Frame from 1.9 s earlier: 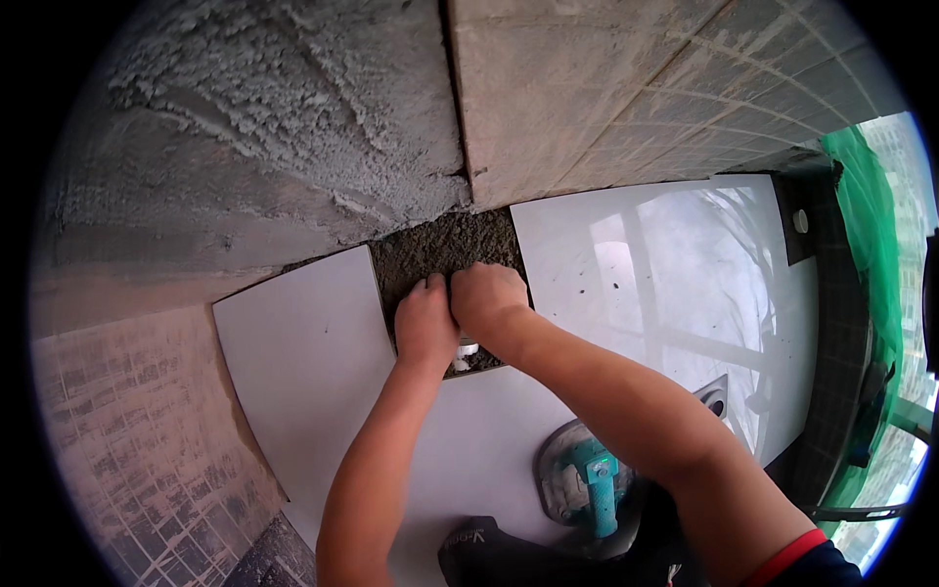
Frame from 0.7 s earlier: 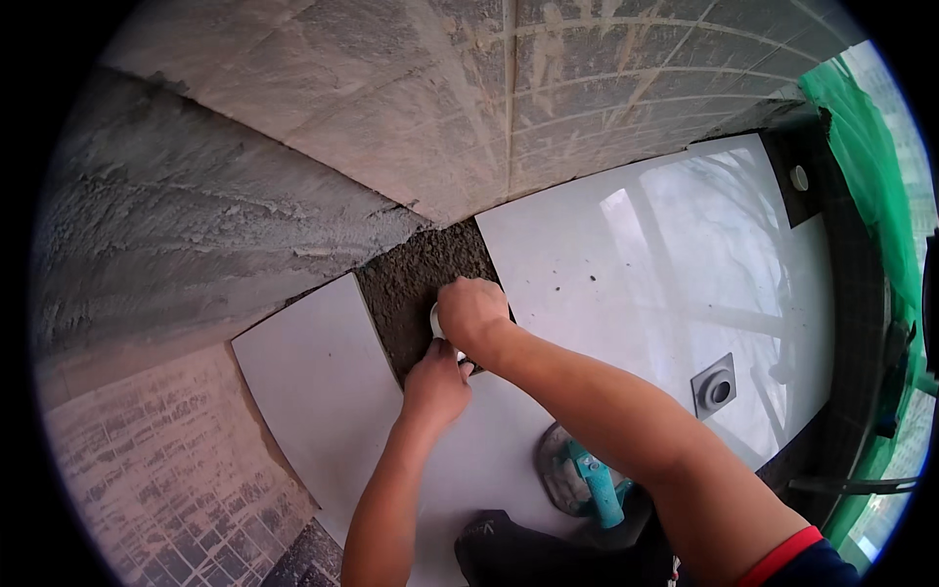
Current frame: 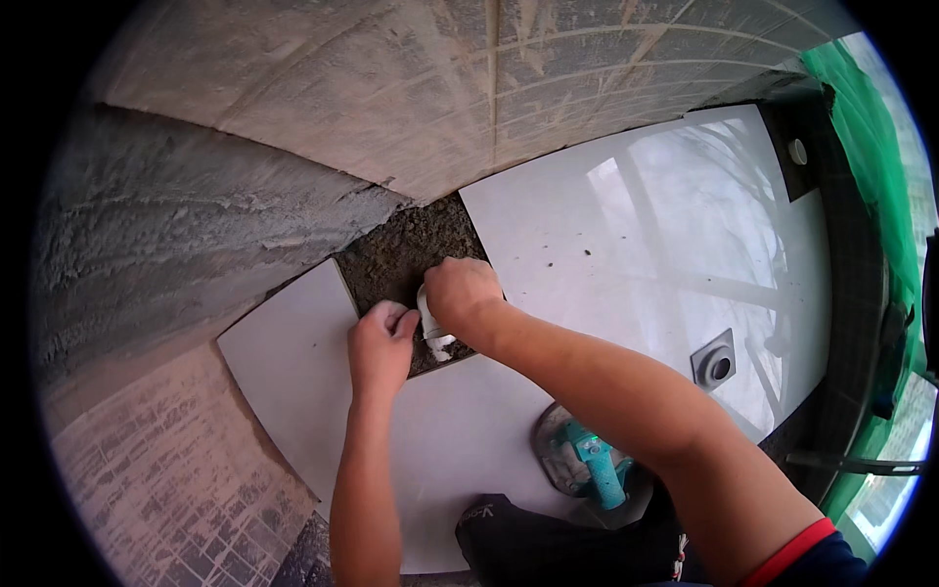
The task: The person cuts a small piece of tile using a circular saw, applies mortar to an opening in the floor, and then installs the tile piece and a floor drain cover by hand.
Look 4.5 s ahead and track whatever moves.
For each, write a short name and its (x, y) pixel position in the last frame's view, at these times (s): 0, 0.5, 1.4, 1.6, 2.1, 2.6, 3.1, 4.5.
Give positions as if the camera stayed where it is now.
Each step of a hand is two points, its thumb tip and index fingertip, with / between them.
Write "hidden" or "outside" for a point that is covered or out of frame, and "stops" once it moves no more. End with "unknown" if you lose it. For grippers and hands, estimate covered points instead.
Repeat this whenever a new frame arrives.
square metal floor drain: (714, 362) (714, 362) (714, 362) (714, 362) (714, 362) (714, 362) (714, 362) (720, 335)
left hand: (413, 318)/(409, 319) (415, 313)/(410, 310) (432, 316)/(418, 319) (433, 314)/(418, 316) (422, 298)/(407, 310) (422, 291)/(404, 298) (458, 347)/(431, 330) (509, 405)/(480, 378)
right hand: (442, 299)/(442, 302) (435, 302)/(436, 303) (440, 304)/(438, 300) (435, 299)/(441, 297) (444, 299)/(445, 296) (440, 291)/(448, 290) (676, 376)/(675, 366) (712, 347)/(735, 318)

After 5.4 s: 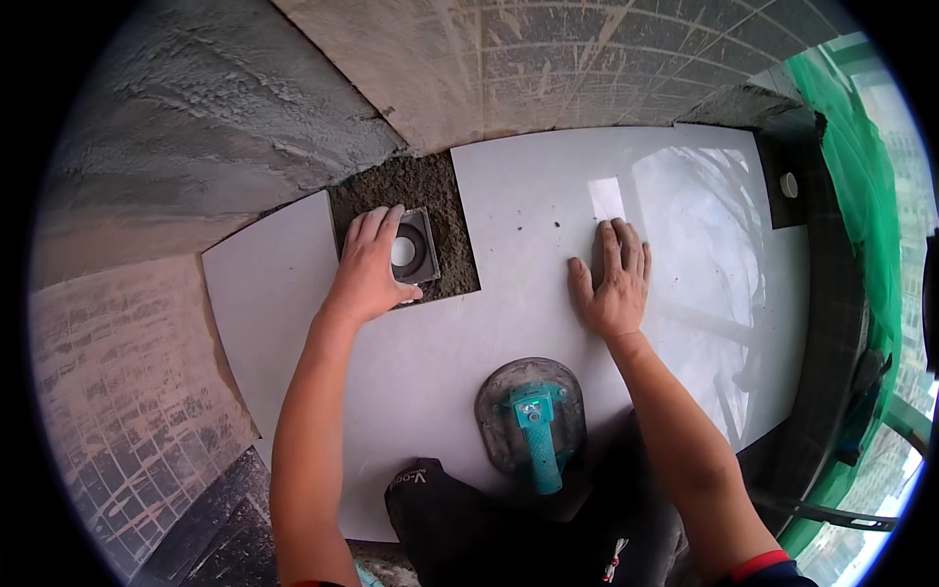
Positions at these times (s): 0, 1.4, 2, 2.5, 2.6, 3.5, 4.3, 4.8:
square metal floor drain: (408, 248) (404, 244) (408, 240) (404, 239) (402, 247) (403, 243) (405, 240) (358, 265)
left hand: (410, 292)/(398, 209) (439, 244)/(380, 222) (439, 240)/(385, 220) (433, 239)/(382, 221) (399, 241)/(361, 229) (434, 247)/(375, 236) (432, 240)/(378, 227) (390, 267)/(324, 257)

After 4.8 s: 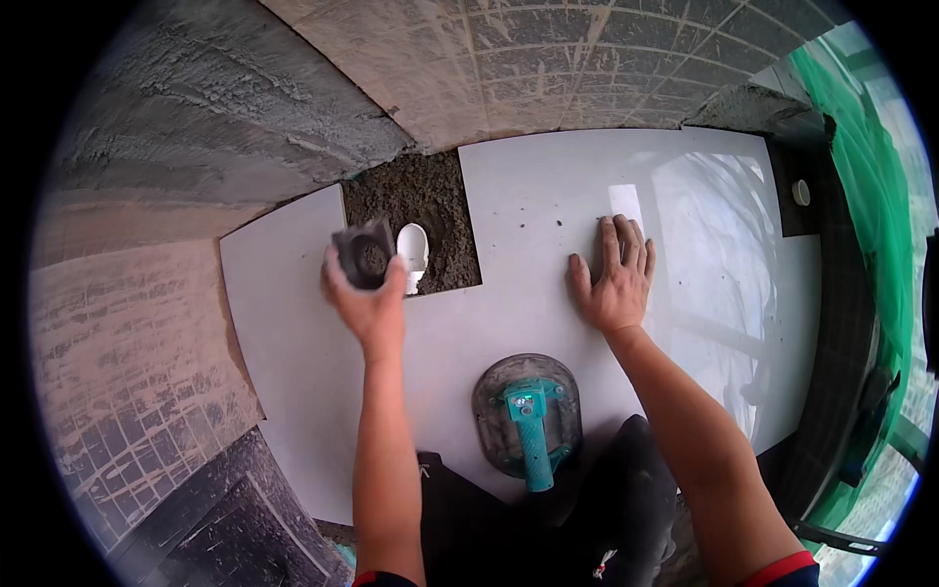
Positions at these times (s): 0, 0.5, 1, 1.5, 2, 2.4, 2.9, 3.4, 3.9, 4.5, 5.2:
square metal floor drain: (367, 255) (383, 366) (389, 369) (389, 369) (389, 369) (389, 369) (389, 369) (389, 369) (389, 369) (379, 363) (409, 230)
left hand: (397, 259)/(335, 247) (415, 369)/(347, 344) (411, 244)/(398, 248) (405, 237)/(398, 243) (404, 238)/(398, 241) (401, 232)/(398, 236) (399, 231)/(401, 232) (403, 233)/(402, 232) (406, 228)/(394, 236) (415, 367)/(345, 348) (443, 237)/(376, 226)
right hand: (580, 260)/(610, 219) (434, 235)/(452, 235) (436, 242)/(442, 245) (429, 241)/(438, 241) (424, 236)/(433, 237) (423, 232)/(431, 233) (426, 231)/(433, 233) (430, 227)/(435, 231) (422, 230)/(438, 235) (630, 285)/(648, 255) (632, 286)/(653, 253)

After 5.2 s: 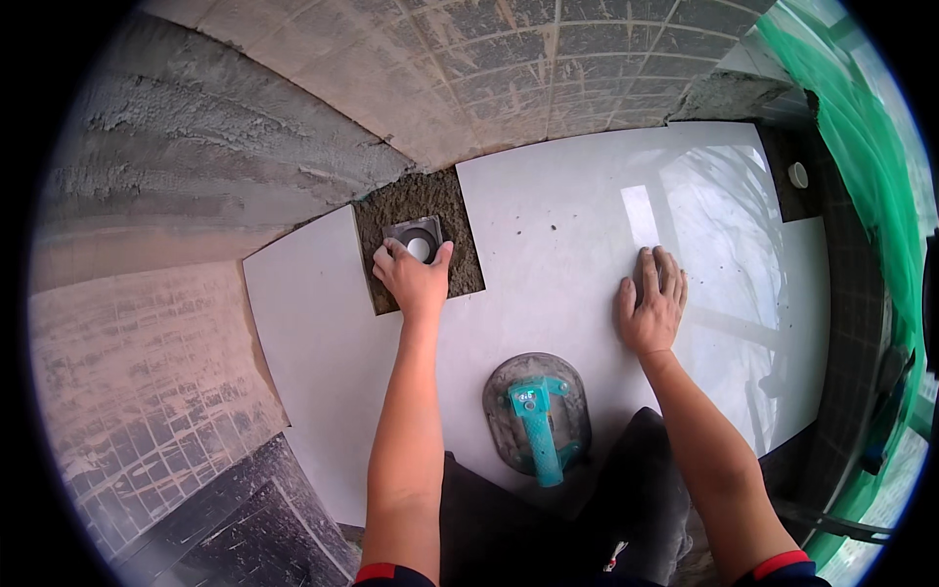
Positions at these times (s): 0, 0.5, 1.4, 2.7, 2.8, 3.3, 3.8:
left hand: (448, 248)/(386, 242) (448, 250)/(385, 245) (433, 263)/(372, 264) outside outside outside outside
right hand: (631, 282)/(648, 249) (629, 282)/(647, 248) (633, 281)/(653, 246) (686, 584)/(694, 562) outside outside outside

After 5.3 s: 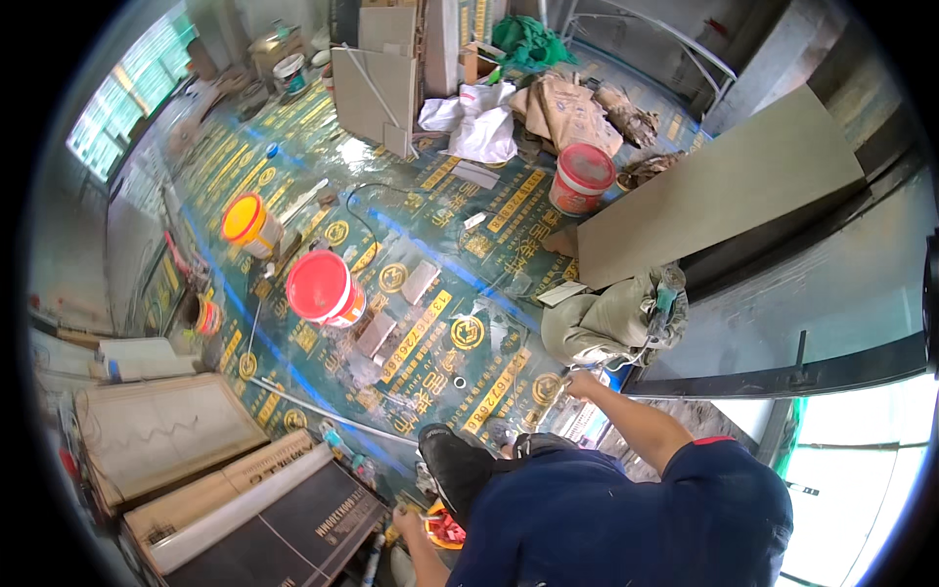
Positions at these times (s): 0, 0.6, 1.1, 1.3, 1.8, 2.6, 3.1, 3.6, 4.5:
small square white tile: (562, 293) (562, 293) (562, 293) (562, 293) (583, 324) (527, 249) (388, 211) (394, 226) (457, 268)
left hand: (410, 507)/(405, 503) (306, 390)/(309, 385) (339, 335)/(341, 335) (340, 339)/(337, 345) (386, 347)/(380, 356) (418, 260)/(415, 257) (358, 238)/(367, 245) (372, 258)/(381, 254) (458, 285)/(462, 276)
right hand: (566, 390)/(566, 386) (522, 384)/(526, 380) (524, 359)/(531, 360) (529, 349)/(528, 353) (602, 335)/(609, 345) (543, 254)/(552, 254) (398, 192)/(407, 196) (366, 200)/(369, 203) (377, 226)/(371, 231)

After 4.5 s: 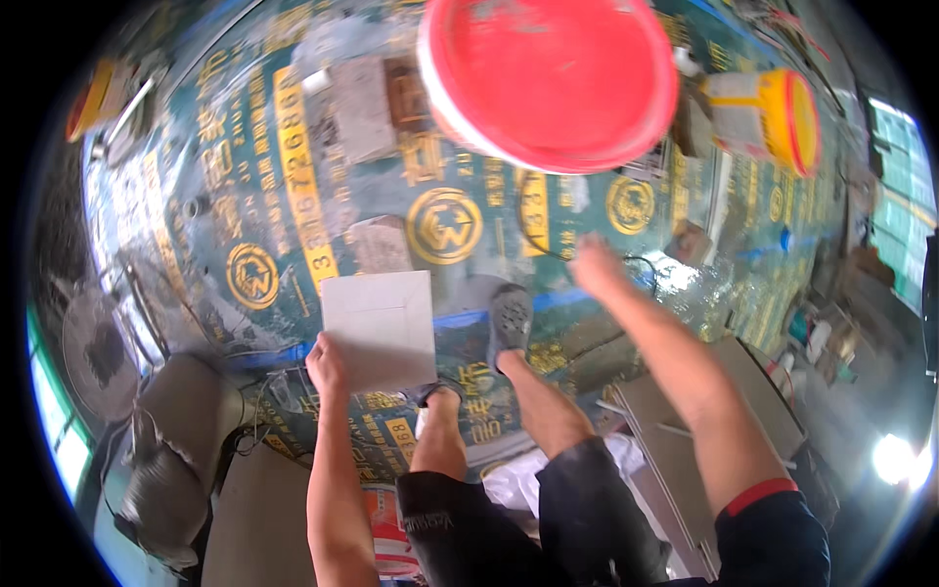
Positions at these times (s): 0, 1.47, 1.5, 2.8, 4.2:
small square white tile: (379, 330) (432, 232) (432, 232) (421, 245) (426, 244)
handheld circular saw: hidden (533, 271) (522, 268) (388, 286) (385, 287)
left hand: (320, 330)/(338, 345) (391, 280)/(405, 271) (394, 279)/(407, 270) (398, 276)/(408, 287) (399, 276)/(410, 285)
right hand: (577, 265)/(582, 244) (603, 245)/(593, 231) (595, 242)/(583, 227) (448, 286)/(444, 269) (443, 283)/(438, 270)

